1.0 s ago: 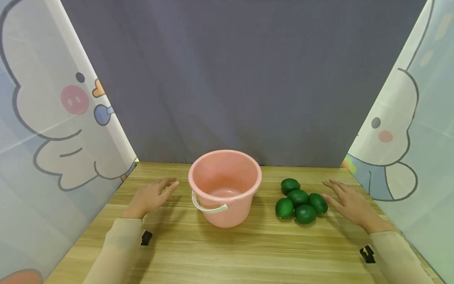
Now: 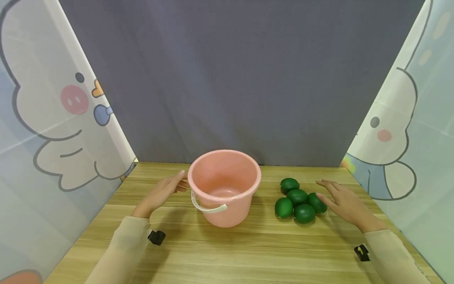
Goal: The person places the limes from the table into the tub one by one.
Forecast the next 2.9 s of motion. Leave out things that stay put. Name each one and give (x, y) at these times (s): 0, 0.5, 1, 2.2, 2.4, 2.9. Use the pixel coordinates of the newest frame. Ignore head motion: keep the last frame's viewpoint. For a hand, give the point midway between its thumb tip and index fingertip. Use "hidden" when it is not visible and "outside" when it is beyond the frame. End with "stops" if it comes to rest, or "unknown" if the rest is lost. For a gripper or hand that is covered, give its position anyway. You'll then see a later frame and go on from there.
right hand: (321, 191) (318, 192) (314, 193) (302, 212) (301, 215) (302, 219)

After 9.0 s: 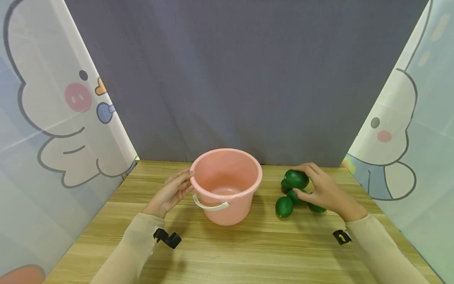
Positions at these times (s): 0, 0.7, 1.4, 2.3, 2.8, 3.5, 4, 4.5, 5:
green lime: (297, 179) (289, 174) (283, 171) (271, 166) (265, 164) (255, 163) (251, 164) (247, 166) (246, 169)
right hand: (296, 182) (288, 178) (283, 174) (269, 169) (263, 167) (252, 166) (248, 168) (244, 170) (243, 173)

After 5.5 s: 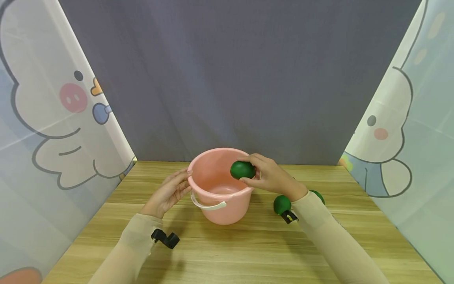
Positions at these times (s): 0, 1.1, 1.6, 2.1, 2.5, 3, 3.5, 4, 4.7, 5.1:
green lime: (243, 170) (217, 187) stops
right hand: (240, 174) (242, 174) (245, 173) (250, 172) (253, 173) (260, 174) (266, 177) (270, 181) (274, 188) (276, 192)

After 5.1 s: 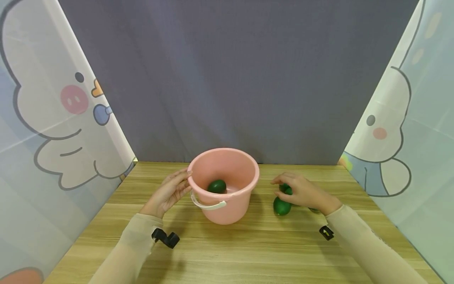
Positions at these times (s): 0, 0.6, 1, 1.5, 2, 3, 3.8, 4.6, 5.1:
right hand: (276, 192) (278, 199) (279, 202) (280, 207) (282, 210) (282, 212) (282, 213) stops

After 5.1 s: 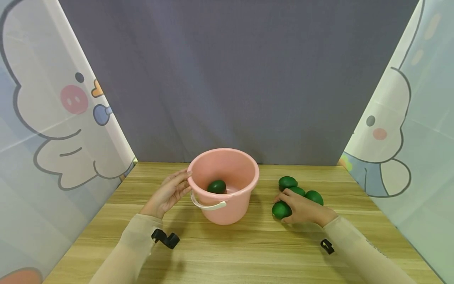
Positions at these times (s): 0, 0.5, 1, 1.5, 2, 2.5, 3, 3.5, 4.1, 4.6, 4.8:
green lime: (282, 210) (282, 208) (280, 204) (280, 198) (280, 196) (280, 194) (280, 192) (279, 189) (278, 187) stops
right hand: (280, 215) (280, 214) (278, 208) (277, 203) (277, 200) (277, 199) (277, 196) (277, 193) (276, 191) stops

